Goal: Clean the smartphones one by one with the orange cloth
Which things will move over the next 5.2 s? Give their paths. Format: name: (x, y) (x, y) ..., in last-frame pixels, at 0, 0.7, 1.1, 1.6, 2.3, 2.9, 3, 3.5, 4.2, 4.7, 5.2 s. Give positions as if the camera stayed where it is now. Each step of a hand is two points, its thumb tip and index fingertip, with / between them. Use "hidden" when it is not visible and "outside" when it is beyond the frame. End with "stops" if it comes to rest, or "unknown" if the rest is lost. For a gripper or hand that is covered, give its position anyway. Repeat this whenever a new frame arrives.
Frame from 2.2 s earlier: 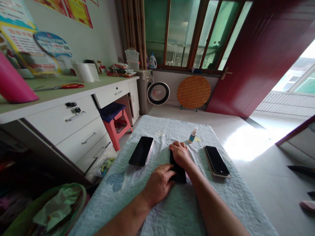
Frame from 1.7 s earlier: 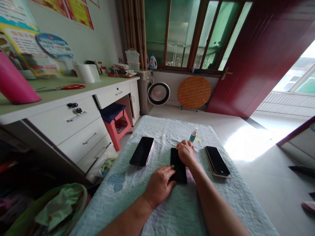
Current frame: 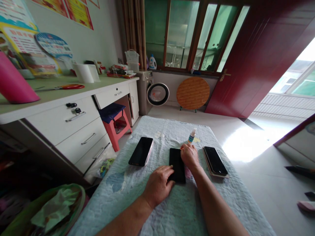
orange cloth: (186, 149) (173, 156) (176, 149) (177, 149) (179, 148) (171, 147) (174, 146) (183, 151) (192, 175) (193, 173) (184, 154)
right hand: (183, 149)/(181, 149) (174, 158)/(169, 161) (172, 150)/(169, 151) (175, 149)/(172, 150) (177, 148)/(174, 149) (171, 147)/(167, 147) (173, 147)/(169, 148) (181, 149)/(179, 149) (188, 169)/(185, 169) (187, 167)/(185, 167) (183, 151)/(182, 151)

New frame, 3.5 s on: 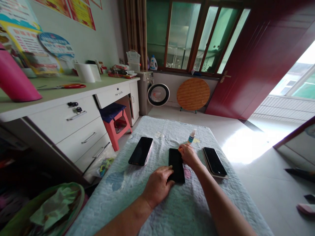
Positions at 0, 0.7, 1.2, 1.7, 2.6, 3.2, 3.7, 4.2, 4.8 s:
orange cloth: (183, 151) (192, 176) (193, 174) (184, 155) (194, 185) (180, 162) (177, 157) (182, 153) (173, 151)
right hand: (181, 149)/(179, 149) (187, 169)/(184, 169) (187, 167)/(185, 167) (183, 152)/(181, 151) (189, 182)/(185, 183) (178, 160)/(174, 161) (173, 157)/(168, 156) (182, 153)/(177, 152) (171, 152)/(168, 155)

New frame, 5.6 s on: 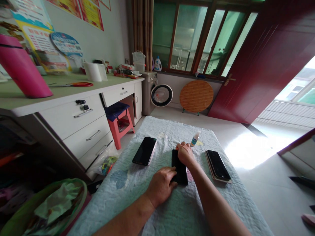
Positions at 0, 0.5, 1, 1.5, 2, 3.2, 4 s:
orange cloth: (182, 149) (180, 149) (188, 154) (181, 152) (176, 149) (175, 148) (174, 156)
right hand: (179, 149)/(177, 150) (177, 149)/(175, 150) (186, 151)/(184, 152) (180, 151)/(176, 153) (174, 150)/(171, 152) (173, 150)/(171, 153) (172, 158)/(170, 161)

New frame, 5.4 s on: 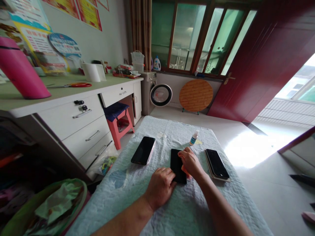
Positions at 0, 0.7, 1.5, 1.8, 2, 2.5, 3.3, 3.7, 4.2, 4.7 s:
orange cloth: (185, 166) (186, 181) (183, 175) (187, 168) (184, 158) (176, 160) (187, 181) (180, 176) (179, 173) hidden
left hand: (175, 182)/(176, 180) (174, 182)/(177, 178) (176, 182)/(177, 181) (174, 181)/(177, 180) (174, 181)/(177, 180) (174, 180)/(176, 175) (176, 182)/(175, 161) (175, 182)/(174, 160) (175, 181)/(174, 159) (174, 181)/(173, 157)
right hand: (181, 156)/(177, 157) (180, 173)/(174, 175) (180, 170)/(175, 171) (183, 160)/(179, 160) (182, 155)/(177, 155) (176, 160)/(170, 162) (184, 180)/(177, 182) (179, 171)/(174, 174) (177, 167)/(173, 171) (170, 173)/(168, 174)

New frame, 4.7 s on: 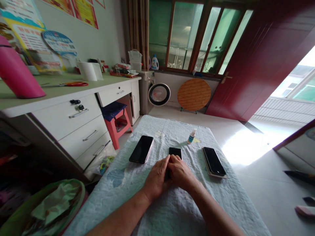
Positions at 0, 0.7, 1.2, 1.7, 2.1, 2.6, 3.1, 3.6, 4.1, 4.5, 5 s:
orange cloth: hidden hidden hidden (184, 182) (188, 186) (191, 185) (182, 164) (186, 180) (185, 168) (176, 162) (186, 173)
left hand: (172, 179)/(171, 156) (172, 179)/(170, 154) (172, 179)/(169, 154) (173, 179)/(174, 164) (173, 180)/(174, 164) (174, 181)/(174, 167) (173, 181)/(174, 166) (174, 181)/(174, 168) stops
right hand: (168, 171)/(166, 173) (168, 169)/(165, 169) (168, 171)/(168, 173) (180, 179)/(176, 183) (180, 177)/(177, 181) (184, 175)/(180, 177) (180, 159)/(176, 161) (183, 176)/(177, 180) (181, 160)/(178, 160) (175, 161)/(171, 164) (183, 167)/(179, 168)

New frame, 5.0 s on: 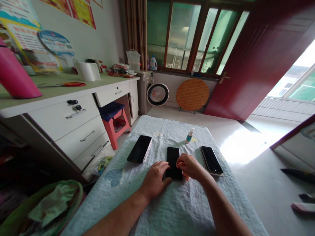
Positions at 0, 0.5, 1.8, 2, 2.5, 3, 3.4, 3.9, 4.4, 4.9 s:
orange cloth: (184, 172) (182, 171) (185, 169) (184, 170) (184, 171) (185, 170) (184, 170) (186, 178) (193, 185) (192, 179)
right hand: (181, 166)/(177, 167) (180, 164)/(176, 166) (180, 158)/(179, 159) (178, 160)/(178, 161) (178, 160)/(178, 160) (180, 156)/(180, 157) (181, 159)/(176, 161) (182, 171)/(178, 175) (186, 179)/(181, 181) (185, 170)/(182, 171)

